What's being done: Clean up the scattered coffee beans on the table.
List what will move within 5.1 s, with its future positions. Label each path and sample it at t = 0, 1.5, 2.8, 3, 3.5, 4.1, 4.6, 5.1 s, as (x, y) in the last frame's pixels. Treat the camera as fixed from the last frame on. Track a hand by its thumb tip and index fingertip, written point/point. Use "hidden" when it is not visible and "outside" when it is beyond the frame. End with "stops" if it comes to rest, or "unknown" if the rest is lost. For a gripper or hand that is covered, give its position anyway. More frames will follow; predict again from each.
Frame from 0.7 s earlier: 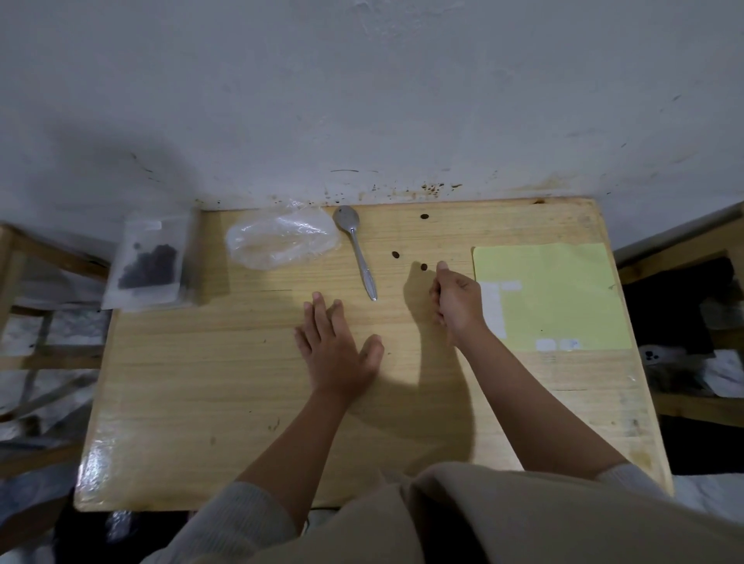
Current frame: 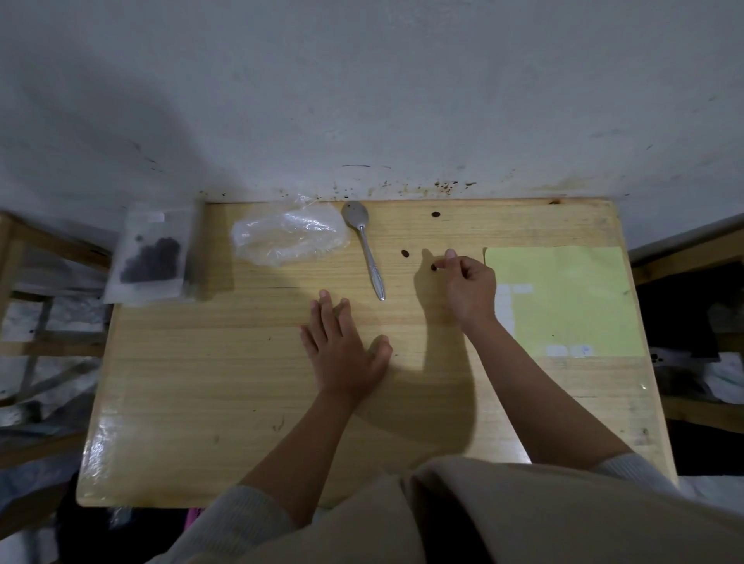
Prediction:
right hand: (450, 249)/(434, 266) (427, 260)/(425, 268) (412, 249)/(412, 266) (430, 243)/(433, 261) (429, 247)/(428, 267) (429, 248)/(428, 260) (428, 225)/(440, 259) (449, 213)/(435, 219)

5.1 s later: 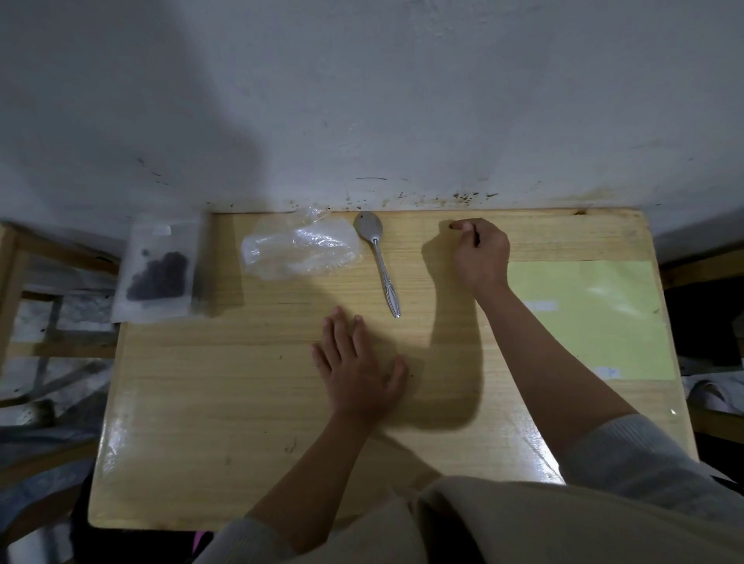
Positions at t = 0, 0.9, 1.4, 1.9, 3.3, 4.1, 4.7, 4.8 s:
clear plastic bag: (301, 247) (301, 247) (301, 247) (301, 247) (269, 245) (276, 242) (456, 370) (527, 428)
left hand: (401, 361)/(359, 325) (401, 359)/(360, 325) (400, 359)/(359, 323) (293, 289)/(270, 256) (274, 298)/(227, 258) (288, 295)/(228, 246) (421, 390)/(413, 342) (489, 443)/(489, 391)
right hand: (468, 225)/(453, 230) (452, 224)/(451, 220) (461, 239)/(459, 246) (443, 301)/(439, 327) (326, 288)/(330, 318) (338, 266)/(343, 273) (557, 455)/(532, 458) (629, 539)/(599, 539)

